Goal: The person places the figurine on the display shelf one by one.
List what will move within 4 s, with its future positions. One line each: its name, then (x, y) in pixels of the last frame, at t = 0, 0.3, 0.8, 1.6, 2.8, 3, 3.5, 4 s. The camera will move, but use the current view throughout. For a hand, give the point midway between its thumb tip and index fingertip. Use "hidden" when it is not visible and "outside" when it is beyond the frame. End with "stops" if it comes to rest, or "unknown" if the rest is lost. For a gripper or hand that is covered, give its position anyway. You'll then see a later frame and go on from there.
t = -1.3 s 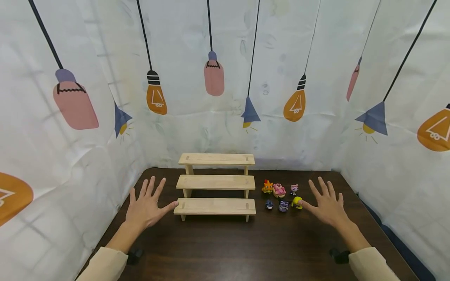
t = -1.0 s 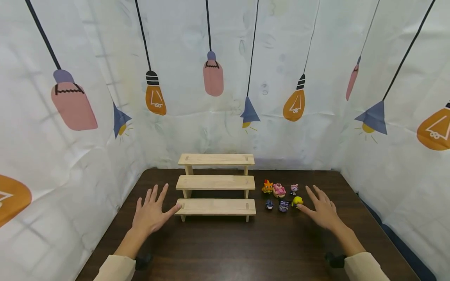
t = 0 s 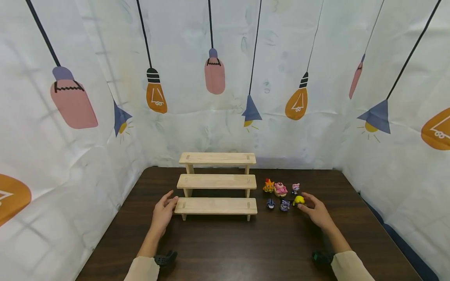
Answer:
yellow figurine: (299, 201) (299, 201) (299, 201) (300, 201) (295, 187) (292, 185) (280, 182) (263, 179)
right hand: (295, 201) (294, 201) (295, 201) (296, 201) (291, 186) (287, 185) (275, 182) (257, 179)

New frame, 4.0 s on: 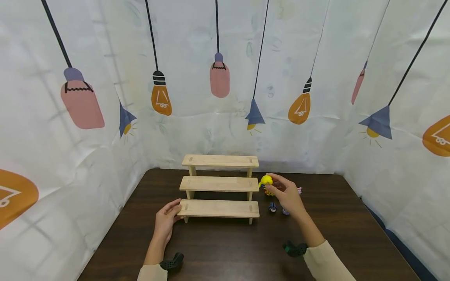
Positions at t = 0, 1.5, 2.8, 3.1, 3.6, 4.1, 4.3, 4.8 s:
yellow figurine: (266, 182) (227, 181) (206, 177) (203, 177) stops
right hand: (260, 181) (219, 180) (197, 176) (195, 175) stops

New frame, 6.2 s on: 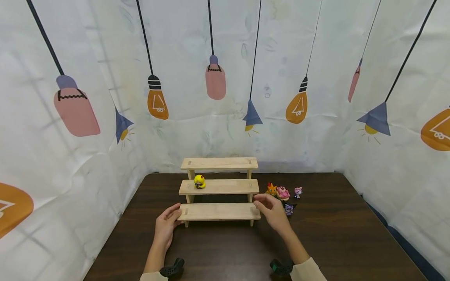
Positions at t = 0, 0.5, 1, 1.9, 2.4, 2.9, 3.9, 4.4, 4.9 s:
purple figurine with black ears: (289, 209) (289, 209) (289, 209) (288, 209) (288, 209) (288, 209) (288, 207) (284, 204) (275, 202)
right hand: (248, 202) (282, 200) (291, 202) (284, 207) (283, 207) (283, 206) (285, 203) (281, 201) (270, 199)

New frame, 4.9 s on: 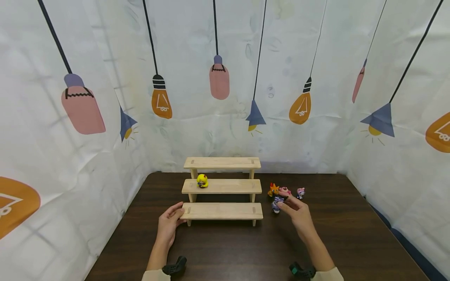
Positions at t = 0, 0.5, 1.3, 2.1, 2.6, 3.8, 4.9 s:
purple figurine with black ears: (278, 202) (264, 194) (241, 181) (228, 180) (224, 180) stops
right hand: (273, 199) (258, 192) (234, 178) (220, 178) (216, 178) (215, 178) (219, 178)

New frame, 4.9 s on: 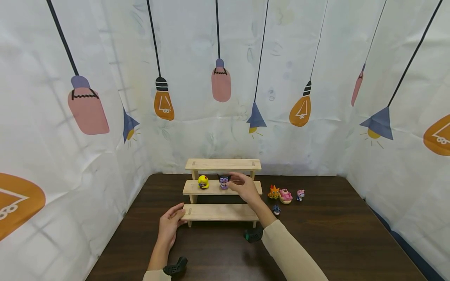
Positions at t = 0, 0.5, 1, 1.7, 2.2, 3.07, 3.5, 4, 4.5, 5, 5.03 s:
right hand: (220, 179) (240, 187) (272, 195) (276, 206) (273, 208) (271, 209) (270, 210) (270, 209) (272, 207) stops

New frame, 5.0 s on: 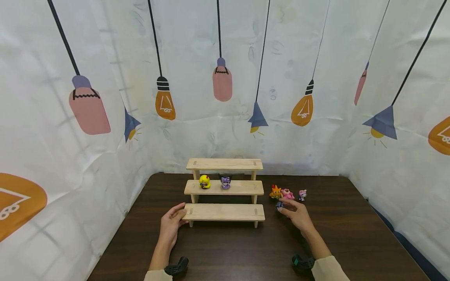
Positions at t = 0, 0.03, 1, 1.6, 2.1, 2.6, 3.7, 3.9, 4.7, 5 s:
small dark blue figurine: (279, 205) (279, 205) (272, 193) (262, 186) (255, 184) (250, 184) stops
right hand: (274, 206) (274, 206) (266, 193) (256, 185) (249, 184) (243, 183) stops

